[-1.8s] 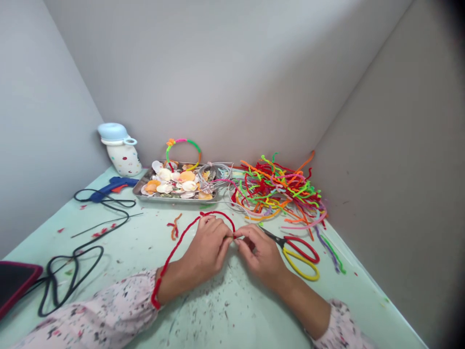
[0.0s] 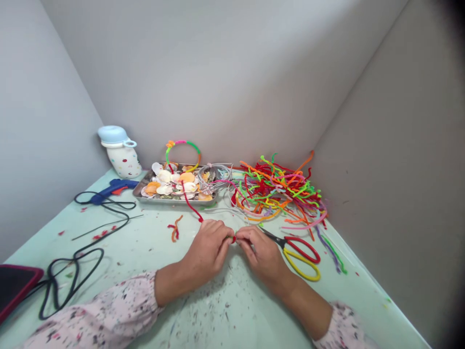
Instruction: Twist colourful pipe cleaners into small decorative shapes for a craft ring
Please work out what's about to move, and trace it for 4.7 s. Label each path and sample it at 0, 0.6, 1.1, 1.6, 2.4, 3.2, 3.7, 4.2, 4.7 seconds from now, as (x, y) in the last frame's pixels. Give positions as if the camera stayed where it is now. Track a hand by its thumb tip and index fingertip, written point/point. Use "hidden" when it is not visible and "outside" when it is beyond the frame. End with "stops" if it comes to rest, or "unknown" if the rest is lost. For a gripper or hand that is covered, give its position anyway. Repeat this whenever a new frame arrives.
long red pipe cleaner: (199, 216) (192, 227) (235, 280) (242, 271) (269, 276) (253, 290) (242, 289) (252, 289) (233, 289)
wire ring partly wrapped in green: (231, 238) (222, 229) (219, 226) (210, 214) (220, 231) (225, 237) (227, 238) (227, 239) (229, 241)
left hand: (230, 240)/(234, 243) (227, 230)/(232, 232) (226, 228)/(230, 228) (214, 217)/(218, 213) (223, 235)/(228, 234) (229, 240)/(233, 242) (230, 240)/(234, 242) (230, 241)/(234, 243) (232, 244)/(234, 247)
right hand: (241, 240)/(235, 239) (239, 241)/(242, 240) (250, 229)/(237, 235) (254, 229)/(240, 241) (241, 242)/(237, 237) (242, 243)/(236, 241) (243, 246)/(235, 242) (244, 245)/(236, 242) (242, 239)/(239, 244)

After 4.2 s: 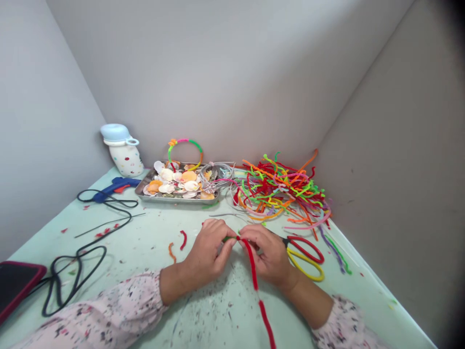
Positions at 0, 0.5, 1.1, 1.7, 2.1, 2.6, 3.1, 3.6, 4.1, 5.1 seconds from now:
long red pipe cleaner: (256, 288) (236, 288) (231, 285) (251, 275) (255, 218) (219, 225) (198, 194) (212, 197) (217, 202) (216, 203)
right hand: (248, 244)/(240, 241) (245, 238)/(242, 243) (242, 238)/(241, 241) (240, 237)/(241, 249) (239, 237)/(241, 249) (240, 237)/(238, 236) (240, 241)/(237, 236) stops

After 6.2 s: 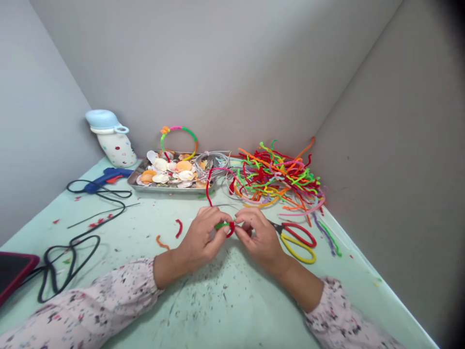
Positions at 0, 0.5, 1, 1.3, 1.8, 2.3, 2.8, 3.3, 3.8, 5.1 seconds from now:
long red pipe cleaner: (209, 200) (223, 253) (223, 258) (223, 256) (226, 253) (228, 248) (230, 246) (231, 244) (233, 244) (257, 251)
right hand: (238, 227)/(236, 223) (238, 228)/(235, 224) (238, 226)/(237, 226) (238, 227)/(236, 226) (236, 228)/(237, 229) (237, 226)/(237, 231) (238, 223)/(237, 228) (236, 225)/(234, 234) (236, 224)/(238, 234) (246, 226)/(246, 220)

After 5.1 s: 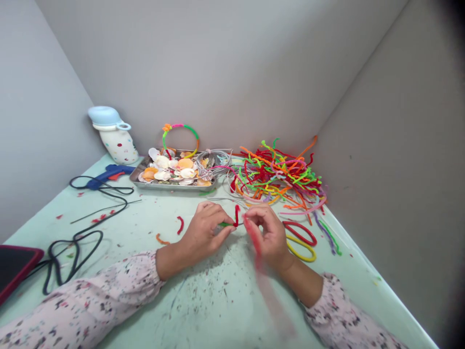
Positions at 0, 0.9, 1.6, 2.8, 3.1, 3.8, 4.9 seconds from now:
long red pipe cleaner: (257, 247) (240, 253) (208, 232) (226, 194) (220, 191) (216, 194) (228, 237)
right hand: (247, 223)/(247, 216) (240, 224)/(236, 220) (239, 223)/(235, 219) (238, 225)/(234, 226) (238, 222)/(234, 224) (240, 220)/(236, 225) (239, 224)/(237, 219)

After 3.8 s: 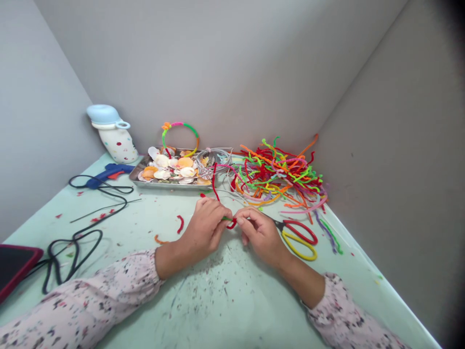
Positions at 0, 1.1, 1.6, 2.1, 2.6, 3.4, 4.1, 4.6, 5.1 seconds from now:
long red pipe cleaner: (216, 193) (228, 236) (232, 249) (243, 252) (249, 247) (259, 245) (276, 214) (275, 210) (280, 193)

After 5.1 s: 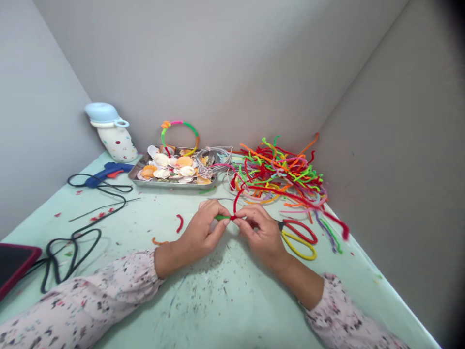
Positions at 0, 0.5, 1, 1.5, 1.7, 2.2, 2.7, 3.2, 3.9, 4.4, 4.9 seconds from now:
long red pipe cleaner: (280, 192) (246, 187) (241, 191) (240, 194) (240, 194) (238, 192) (238, 192) (235, 202) (238, 241) (231, 234) (233, 236)
wire ring partly wrapped in green: (222, 217) (224, 219) (224, 219) (225, 220) (225, 220) (223, 218) (222, 218) (211, 205) (208, 203) (214, 213) (219, 216)
left hand: (228, 220)/(229, 221) (229, 222)/(231, 223) (229, 222)/(232, 224) (230, 224)/(231, 225) (230, 224)/(231, 226) (229, 220)/(232, 221) (229, 220)/(233, 221) (217, 206)/(221, 206) (213, 203)/(218, 204) (219, 215)/(223, 213) (225, 218)/(227, 219)
right hand: (238, 220)/(234, 217) (237, 221)/(235, 224) (237, 220)/(234, 226) (238, 218)/(235, 226) (239, 217)/(234, 227) (241, 218)/(239, 212) (240, 223)/(236, 216) (232, 231)/(229, 210) (257, 244)/(246, 248) (239, 222)/(232, 217) (236, 223)/(232, 219)

